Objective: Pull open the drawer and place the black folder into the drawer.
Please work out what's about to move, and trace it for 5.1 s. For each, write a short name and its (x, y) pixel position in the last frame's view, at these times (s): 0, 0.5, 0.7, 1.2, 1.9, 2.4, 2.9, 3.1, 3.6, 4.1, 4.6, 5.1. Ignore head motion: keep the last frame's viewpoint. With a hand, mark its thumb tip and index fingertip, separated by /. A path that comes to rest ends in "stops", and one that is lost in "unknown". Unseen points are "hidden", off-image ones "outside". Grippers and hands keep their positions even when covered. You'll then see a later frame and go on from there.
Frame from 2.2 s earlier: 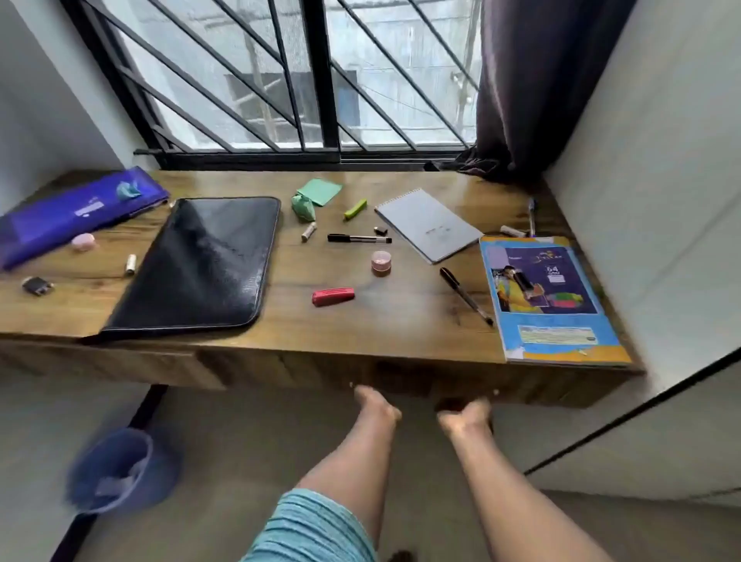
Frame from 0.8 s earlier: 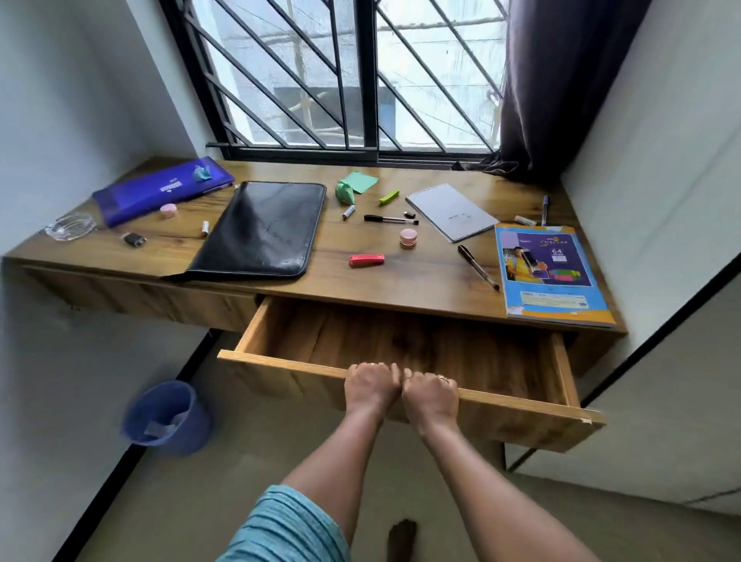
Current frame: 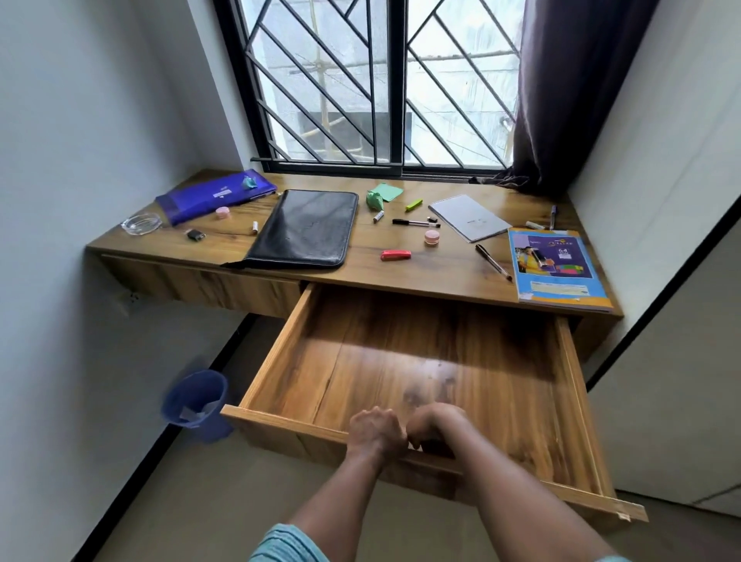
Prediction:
wooden drawer: (428, 388) (432, 400) (433, 401) (444, 408) stops
black leather folder: (306, 228) (306, 228) (306, 228) (306, 228) (313, 232) (317, 241) (322, 210) (317, 204) (375, 215) (408, 305) (422, 365) (399, 374)
left hand: (398, 422)/(389, 432) (389, 460)/(378, 471) (387, 468)/(376, 481) (331, 351)/(329, 364) (269, 241)/(247, 247) (270, 255)/(258, 259) (263, 234)/(243, 232) (260, 234)/(250, 239) (224, 201)/(251, 224) (269, 258)/(312, 281) (320, 351)/(327, 352) (316, 337)/(306, 332)
right hand: (419, 442)/(425, 455) (410, 487)/(412, 499) (408, 495)/(407, 505) (354, 373)/(357, 382) (324, 241)/(344, 247) (328, 239)/(343, 248) (309, 215)/(321, 218) (302, 199)/(313, 190) (351, 215)/(370, 176) (429, 334)/(425, 318) (441, 362)/(434, 359) (417, 367)/(404, 347)

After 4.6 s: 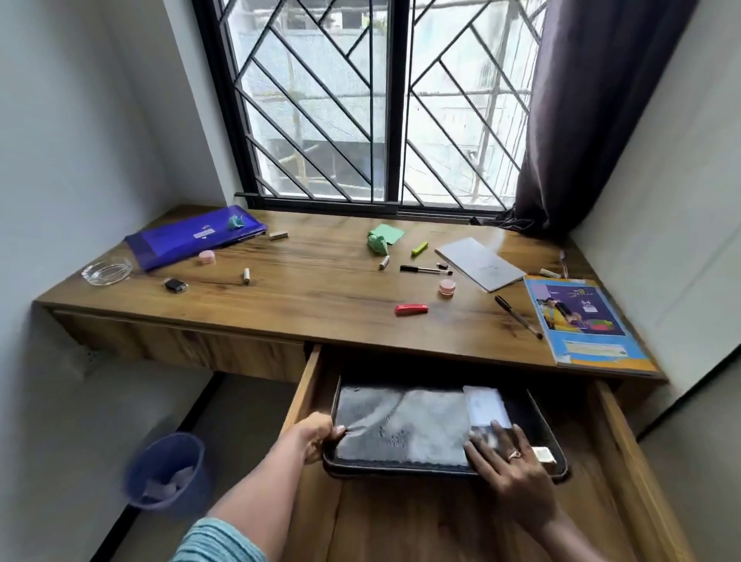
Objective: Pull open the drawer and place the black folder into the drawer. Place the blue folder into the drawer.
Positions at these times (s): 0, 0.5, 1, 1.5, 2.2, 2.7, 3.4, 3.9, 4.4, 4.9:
black leather folder: (438, 426) (414, 424) (413, 429) (412, 431) (414, 409) stops
left hand: (339, 436)/(348, 437) (328, 412)/(314, 404) (355, 462)/(319, 406) (348, 459)/(312, 414) (227, 418)/(233, 399) (58, 348)/(71, 334) (159, 250)/(154, 253) (194, 244)/(161, 242) (191, 241)/(152, 246) (170, 250)/(159, 260)
right hand: (492, 451)/(477, 442) (453, 448)/(435, 422) (429, 470)/(433, 438) (425, 473)/(430, 452) (260, 390)/(266, 392) (101, 339)/(110, 345) (209, 240)/(213, 238) (233, 220)/(232, 219) (280, 222)/(281, 222) (251, 220)/(259, 220)

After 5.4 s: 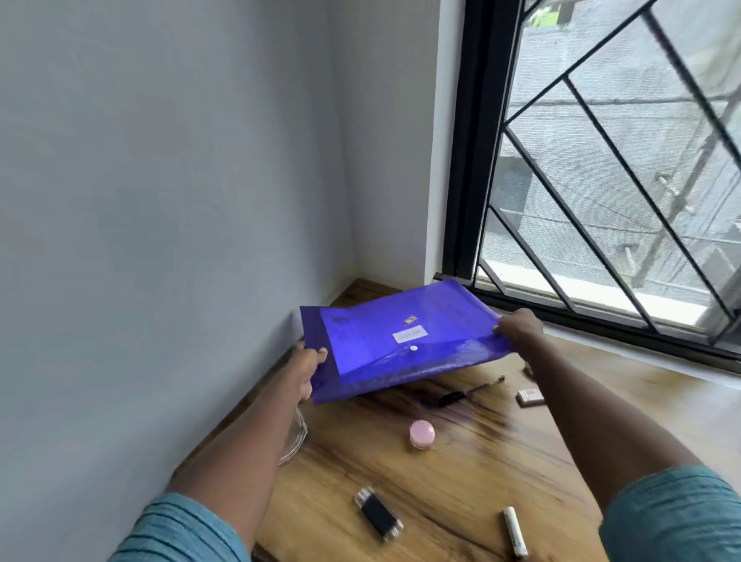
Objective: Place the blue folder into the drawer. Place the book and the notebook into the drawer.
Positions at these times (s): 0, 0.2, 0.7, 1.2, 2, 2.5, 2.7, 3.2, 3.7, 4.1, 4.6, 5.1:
blue plastic folder: (405, 340) (398, 353) (439, 526) outside hidden outside outside outside stops
left hand: (326, 355)/(321, 345) (310, 374)/(304, 358) outside/(292, 517) outside unknown
right hand: (500, 329)/(502, 332) (514, 353)/(528, 348) outside unknown

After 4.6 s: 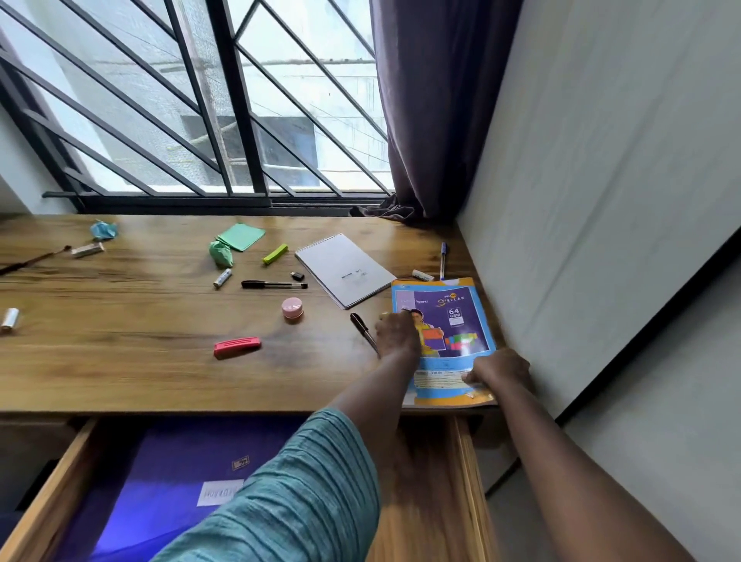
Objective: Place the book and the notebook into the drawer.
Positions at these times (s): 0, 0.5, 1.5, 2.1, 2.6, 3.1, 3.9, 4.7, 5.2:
colorful blue and orange book: (445, 340) (439, 336) (236, 409) outside outside outside outside outside outside
black and silver USB drive: (375, 330) (322, 337) hidden (314, 358) stops
left hand: (408, 325)/(406, 317) (330, 351)/(321, 343) (147, 383)/(190, 388) outside outside outside outside (302, 465)/(269, 481) (337, 295)/(343, 306)
right hand: (467, 377)/(495, 367) (462, 361)/(472, 354) (314, 505)/(277, 468) outside outside outside outside (402, 451)/(407, 435) (386, 304)/(395, 295)

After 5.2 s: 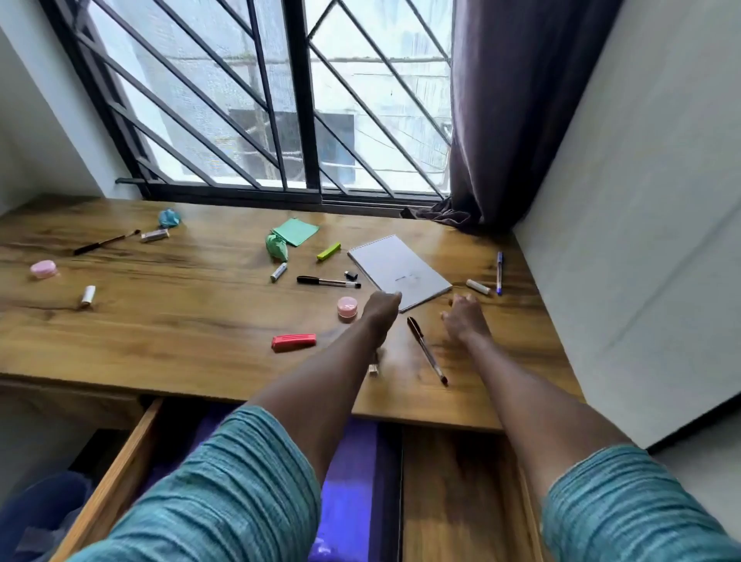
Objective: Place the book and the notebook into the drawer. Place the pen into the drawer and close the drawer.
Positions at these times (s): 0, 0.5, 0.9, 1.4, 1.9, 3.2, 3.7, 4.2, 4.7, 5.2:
spiral notebook: (399, 270) (394, 266) (402, 276) (406, 264) (413, 235) (339, 525) (442, 497) (451, 506) (451, 493) (459, 488)
black capped pen: (426, 350) (426, 350) (426, 350) (426, 350) (426, 350) (426, 350) (426, 350) (426, 350) (426, 350) (425, 381)
left hand: (397, 298)/(401, 309) (406, 281)/(388, 285) (391, 285)/(395, 284) (413, 259)/(404, 255) (407, 226)/(388, 225) (322, 554)/(284, 492) outside/(387, 497) outside/(415, 528) outside/(420, 543) (426, 360)/(407, 368)
right hand: (443, 311)/(452, 302) (422, 290)/(447, 278) (429, 292)/(448, 283) (427, 306)/(438, 273) (437, 256)/(439, 241) outside/(360, 541) outside/(477, 520) outside/(500, 522) outside/(493, 504) (480, 405)/(483, 401)

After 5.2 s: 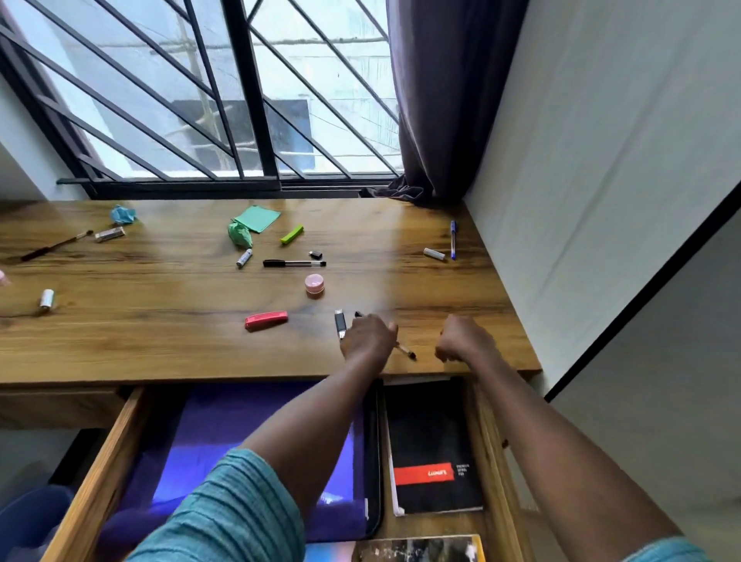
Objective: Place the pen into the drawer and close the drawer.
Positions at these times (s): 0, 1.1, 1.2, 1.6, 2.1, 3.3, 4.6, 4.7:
black capped pen: (391, 341) (401, 297) (405, 301) (348, 366) outside outside hidden hidden
blue capped pen: (453, 239) (475, 249) (473, 255) (445, 308) (263, 525) outside hidden hidden
left hand: (389, 321)/(374, 331) (414, 298)/(402, 302) (420, 306)/(407, 313) (355, 387)/(348, 387) outside outside outside outside/(7, 333)
right hand: (441, 355)/(443, 351) (483, 255)/(485, 262) (486, 258)/(486, 266) (448, 335)/(450, 334) outside/(275, 560) outside (18, 359)/(34, 364) (47, 345)/(62, 350)

